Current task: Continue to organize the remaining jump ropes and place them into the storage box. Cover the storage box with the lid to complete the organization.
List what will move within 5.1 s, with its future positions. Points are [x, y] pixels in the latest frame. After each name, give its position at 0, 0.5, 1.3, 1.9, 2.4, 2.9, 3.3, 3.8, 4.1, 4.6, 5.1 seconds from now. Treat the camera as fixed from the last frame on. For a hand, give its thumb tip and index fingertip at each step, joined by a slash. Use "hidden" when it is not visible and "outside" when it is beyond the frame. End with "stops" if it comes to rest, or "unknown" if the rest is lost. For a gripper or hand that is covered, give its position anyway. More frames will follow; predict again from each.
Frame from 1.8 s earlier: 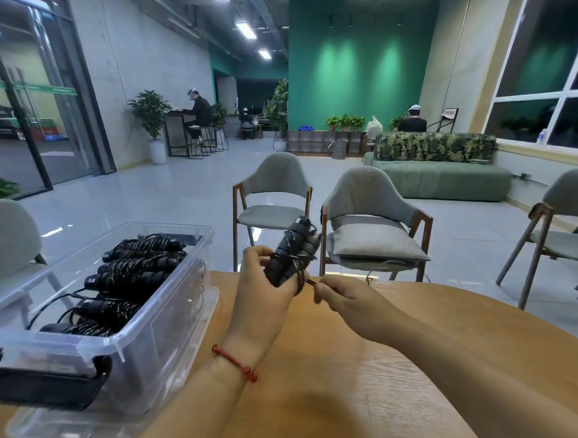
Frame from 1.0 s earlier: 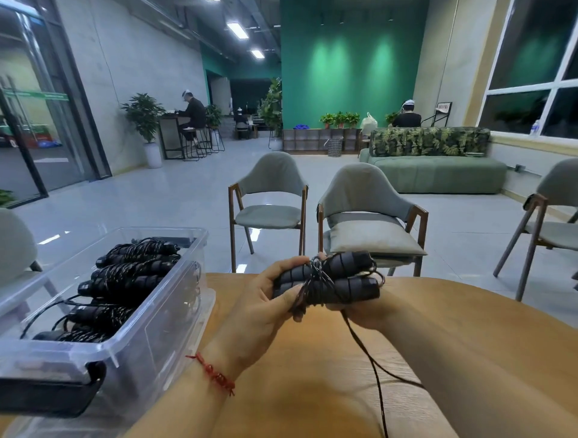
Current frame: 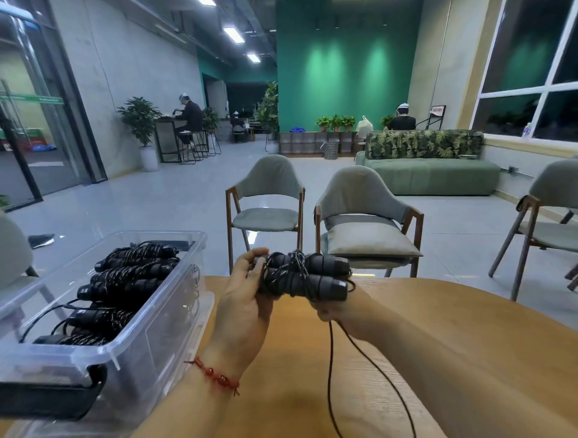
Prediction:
black jump rope: [303, 276] [298, 304] [285, 266] [208, 247] [58, 293] [104, 303] [122, 320] [274, 291] stops
clear plastic storage box: [105, 320] [105, 320] [105, 320] [105, 320] [105, 320] [105, 320] [105, 320] [105, 320] [105, 320] [135, 298] [331, 305]
left hand: [260, 260]/[271, 250] [279, 282]/[287, 273] [272, 280]/[263, 261] [191, 295]/[198, 274] [34, 283]/[53, 263] [101, 298]/[108, 297] [126, 315]/[109, 324] [100, 258]/[99, 259] [75, 267]/[41, 272] [128, 237]/[92, 232] [279, 241]/[257, 223]
right hand: [307, 299]/[304, 299] [301, 284]/[311, 288] [309, 288]/[286, 279] [198, 238]/[190, 251] [60, 287]/[70, 295] [101, 278]/[91, 279] [130, 323]/[127, 306] [130, 261]/[141, 243] [148, 279]/[191, 287] [182, 304]/[191, 298] [309, 299]/[315, 300]

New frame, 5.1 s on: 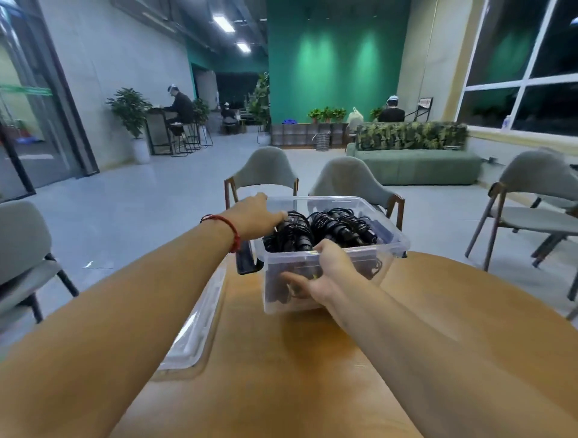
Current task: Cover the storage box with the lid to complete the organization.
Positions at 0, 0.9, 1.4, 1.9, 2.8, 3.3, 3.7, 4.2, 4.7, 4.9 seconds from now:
clear plastic storage box: [323, 256] [320, 280] [318, 284] stops
clear plastic box lid: [188, 321] [188, 321] [152, 333] [145, 317] [255, 137] [335, 174] [320, 234] [316, 237] [317, 242] [319, 243]
left hand: [284, 212]/[265, 201] [251, 252]/[250, 229] [143, 282]/[145, 290] [93, 333]/[98, 320] [234, 169]/[225, 155] [245, 159]/[247, 151] [252, 226]/[257, 237] [251, 236]/[247, 227] [249, 240]/[246, 229] [235, 231]/[240, 237]
right hand: [308, 251]/[311, 253] [290, 278]/[299, 283] [199, 310]/[203, 301] [191, 316]/[198, 310] [317, 116]/[329, 107] [398, 169]/[408, 150] [374, 228]/[373, 229] [284, 230]/[290, 220] [269, 245]/[283, 225] [270, 246]/[283, 226]

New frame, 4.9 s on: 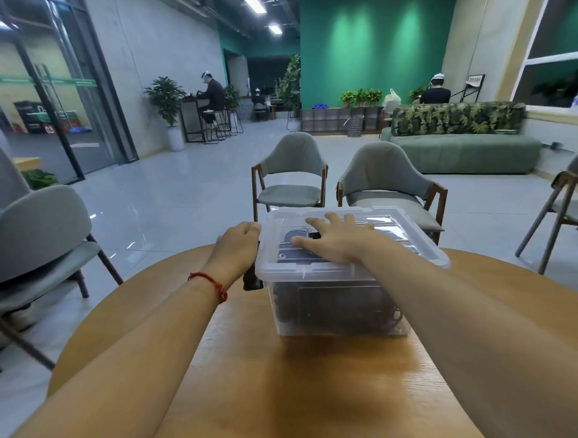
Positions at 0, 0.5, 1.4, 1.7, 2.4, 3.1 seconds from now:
clear plastic storage box: [343, 287] [343, 287] [343, 287] [343, 287] [348, 287] [267, 290]
clear plastic box lid: [348, 239] [349, 239] [353, 239] [352, 238] [351, 237] [268, 238]
left hand: [255, 222]/[261, 228] [278, 236]/[273, 230] [369, 239]/[349, 219] [367, 239]/[349, 219] [363, 242]/[353, 220] [312, 233]/[268, 219]
right hand: [293, 240]/[308, 217] [292, 239]/[308, 216] [407, 230]/[429, 237] [405, 235]/[422, 246] [413, 237]/[420, 237] [318, 237]/[305, 253]

